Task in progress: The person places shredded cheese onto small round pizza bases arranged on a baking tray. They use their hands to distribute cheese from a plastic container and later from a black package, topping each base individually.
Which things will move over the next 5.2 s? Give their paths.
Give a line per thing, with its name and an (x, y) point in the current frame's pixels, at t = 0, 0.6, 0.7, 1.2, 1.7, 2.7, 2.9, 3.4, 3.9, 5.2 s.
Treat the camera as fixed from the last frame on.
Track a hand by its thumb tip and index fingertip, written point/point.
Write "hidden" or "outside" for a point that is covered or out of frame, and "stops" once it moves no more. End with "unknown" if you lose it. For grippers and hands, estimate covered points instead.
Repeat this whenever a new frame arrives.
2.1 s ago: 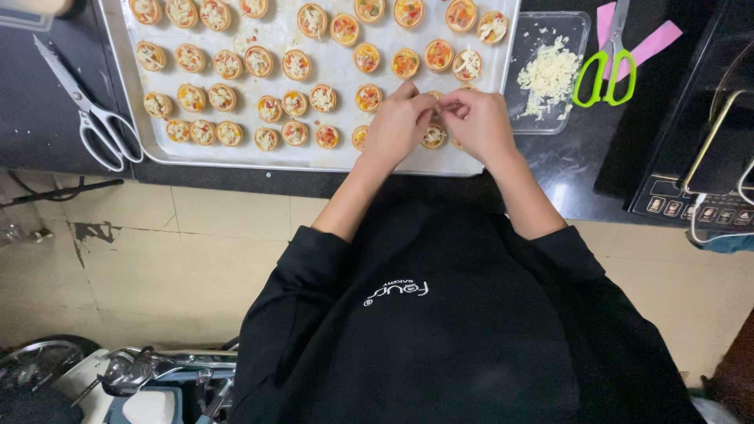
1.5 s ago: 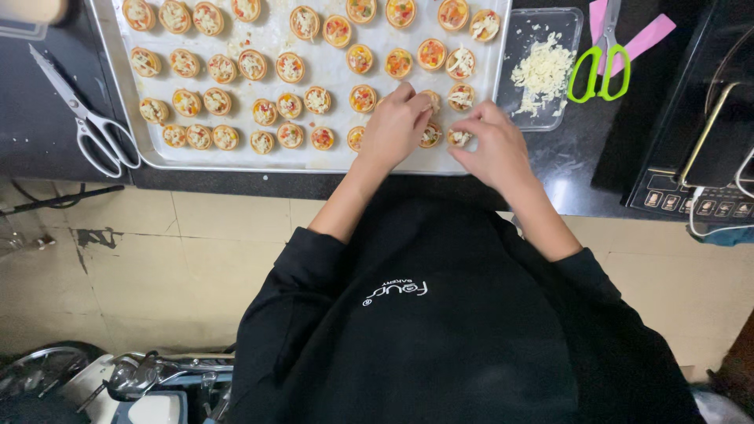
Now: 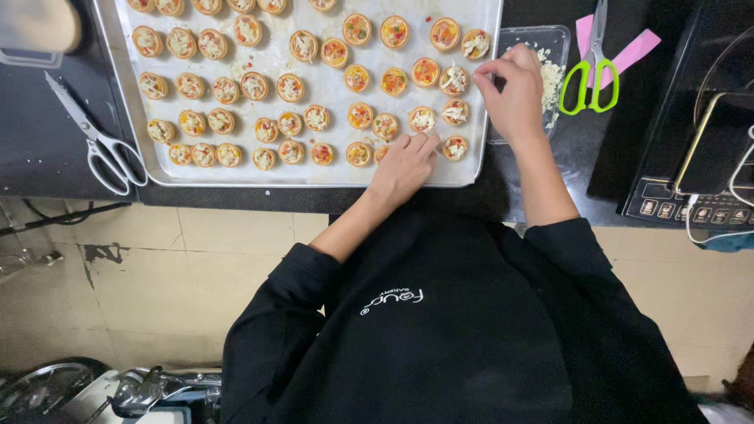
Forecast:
pinch of shredded cheese: hidden hidden hidden hidden hidden (526, 84) (531, 87) (546, 74) (431, 72) (551, 72)
left hand: (424, 165)/(423, 160) (420, 115)/(418, 110) (420, 87)/(418, 82) (441, 91)/(436, 86) (443, 95)/(441, 91) (427, 96)/(429, 81) (413, 99)/(412, 86) (387, 102)/(385, 89) (416, 82)/(421, 74) (426, 82)/(428, 72)
right hand: (473, 79)/(480, 76) (448, 74)/(448, 66) (465, 70)/(459, 63) (452, 72)/(456, 66) (464, 80)/(468, 76) (522, 96)/(528, 79) (529, 92)/(529, 82) (546, 76)/(547, 65) (434, 75)/(427, 66) (542, 81)/(546, 63)

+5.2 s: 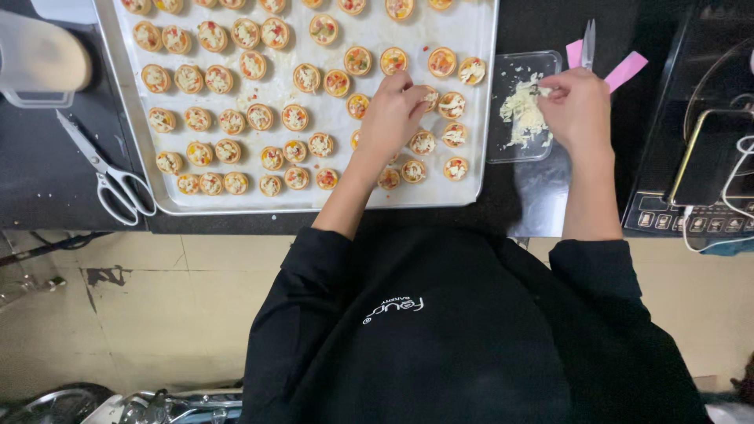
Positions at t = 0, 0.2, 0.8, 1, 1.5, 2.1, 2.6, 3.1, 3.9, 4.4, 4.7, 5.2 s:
pinch of shredded cheese: (544, 91) (529, 105) (529, 97) (501, 74) (441, 63) (447, 57) (447, 63) hidden hidden hidden hidden hidden
left hand: (425, 105)/(427, 95) (420, 108)/(422, 94) (411, 108)/(413, 98) (413, 95)/(415, 84) (435, 69)/(436, 60) (434, 65)/(439, 57) (441, 74)/(442, 54) (436, 76)/(436, 54) (420, 78)/(423, 53) (427, 27)/(431, 27) (435, 25)/(432, 25) (436, 20)/(432, 16)
right hand: (537, 99)/(539, 82) (522, 121)/(529, 99) (527, 103)/(534, 92) (499, 82)/(504, 69) (447, 72)/(442, 58) (458, 66)/(451, 48) (455, 71)/(452, 57) (458, 69)/(456, 63) (447, 82)/(451, 76) (487, 0)/outside outside (455, 91)/(455, 66)

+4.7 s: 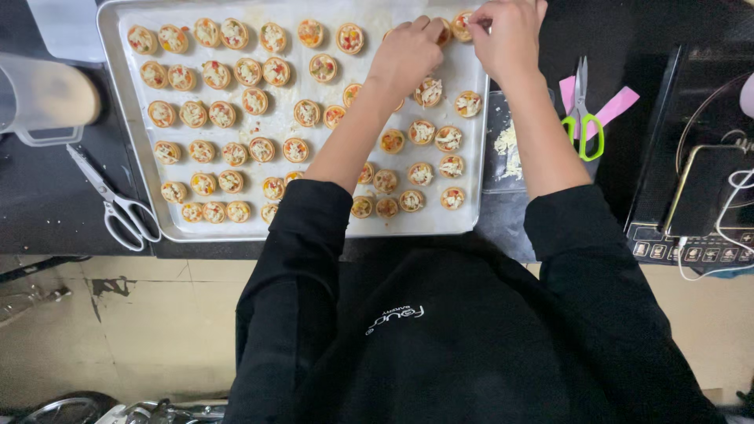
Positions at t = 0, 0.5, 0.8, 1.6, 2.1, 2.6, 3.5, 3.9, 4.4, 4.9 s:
pinch of shredded cheese: hidden hidden hidden hidden hidden hidden (497, 141) (513, 128) (483, 30) (467, 27)
left hand: (433, 56)/(430, 56) (433, 52)/(430, 49) (454, 26)/(456, 21) (408, 93)/(411, 69) (407, 83)/(404, 54) (423, 97)/(426, 74) (465, 118)/(464, 107) (443, 63)/(443, 22) (433, 52)/(431, 17) (463, 33)/(460, 19)
right hand: (474, 24)/(472, 22) (453, 119)/(452, 96) (448, 116)/(447, 100) (475, 27)/(472, 29) (436, 84)/(442, 79) (476, 33)/(476, 38) (496, 147)/(497, 138) (512, 134)/(515, 125) (482, 33)/(487, 23) (472, 26)/(470, 16)

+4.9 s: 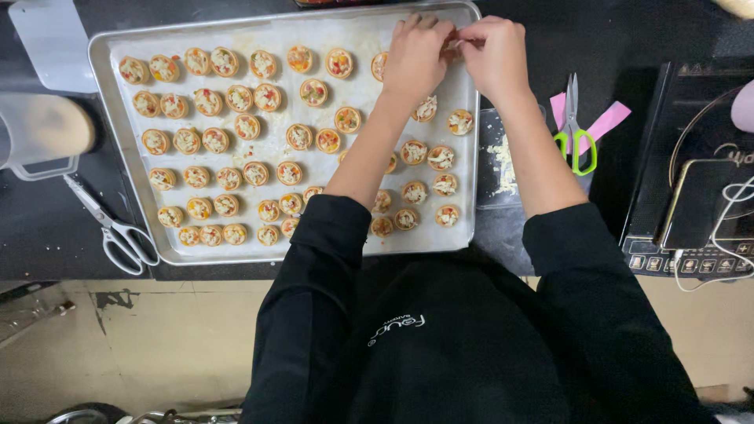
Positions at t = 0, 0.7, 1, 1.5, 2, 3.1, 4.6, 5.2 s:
pinch of shredded cheese: (457, 44) (469, 38) (477, 32) (458, 45) (417, 53) (511, 143) (424, 56) (420, 52)
left hand: (454, 50)/(449, 37) (449, 57)/(455, 38) (452, 56)/(453, 37) (394, 37)/(402, 28) (399, 63)/(405, 57) (411, 70)/(413, 59) (411, 61)/(414, 55) (386, 55)/(390, 47)
right hand: (462, 42)/(459, 32) (471, 36)/(469, 25) (475, 29)/(474, 21) (460, 44)/(458, 34) (429, 55)/(415, 44) (507, 157)/(521, 132) (428, 54)/(428, 46) (417, 50)/(426, 45)

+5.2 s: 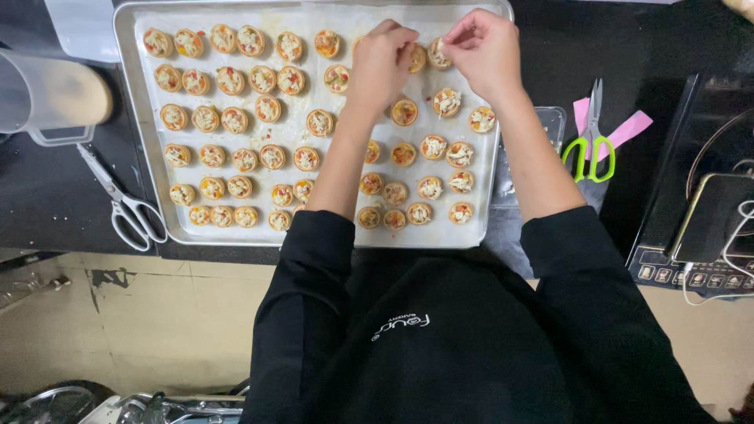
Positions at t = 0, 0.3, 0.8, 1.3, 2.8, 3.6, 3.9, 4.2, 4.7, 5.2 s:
pinch of shredded cheese: (444, 47) (410, 52) (470, 109) (521, 158) (420, 50) hidden hidden hidden hidden (497, 154)
left hand: (410, 48)/(415, 40) (390, 55)/(395, 47) (405, 63)/(407, 59) (407, 74)/(405, 65) (394, 57)/(400, 50) (405, 56)/(413, 51) (398, 64)/(401, 50) (396, 102)/(399, 89) (358, 84)/(358, 77) (348, 136)/(349, 126)
right hand: (441, 46)/(450, 41) (419, 52)/(420, 47) (478, 55)/(479, 46) (520, 163)/(523, 154) (427, 49)/(425, 43) (465, 40)/(460, 26) (540, 141)/(546, 123) (501, 190)/(525, 158) (482, 151)/(481, 147) (494, 167)/(491, 166)

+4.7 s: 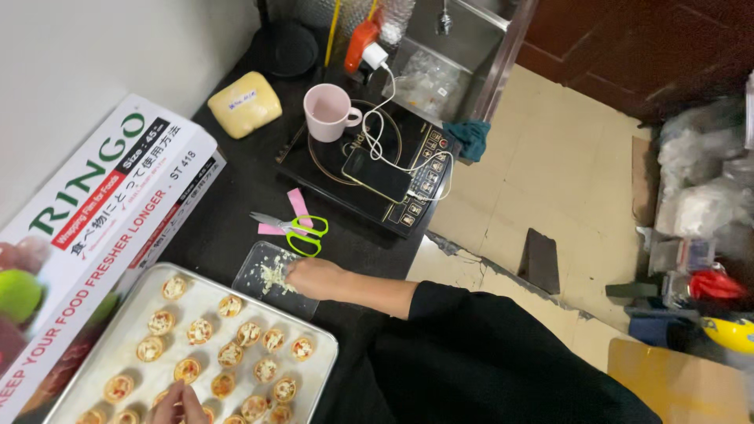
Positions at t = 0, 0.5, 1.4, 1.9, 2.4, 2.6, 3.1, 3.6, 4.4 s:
pinch of shredded cheese: hidden (308, 275) (225, 329) (227, 331) (225, 332) (225, 332) hidden hidden hidden
left hand: (187, 381)/(182, 378) outside/(195, 419) (219, 363)/(217, 355) (229, 343)/(225, 336) (231, 349)/(225, 343) (231, 349)/(224, 343) (221, 382)/(209, 381) (227, 394)/(217, 392) (231, 399)/(224, 395)
right hand: (302, 286)/(299, 286) (318, 281)/(317, 282) (227, 334)/(220, 330) (232, 329)/(221, 329) (232, 329)/(223, 326) (234, 327)/(225, 323) (356, 260)/(354, 241) (349, 245)/(344, 242) (342, 237)/(316, 228)

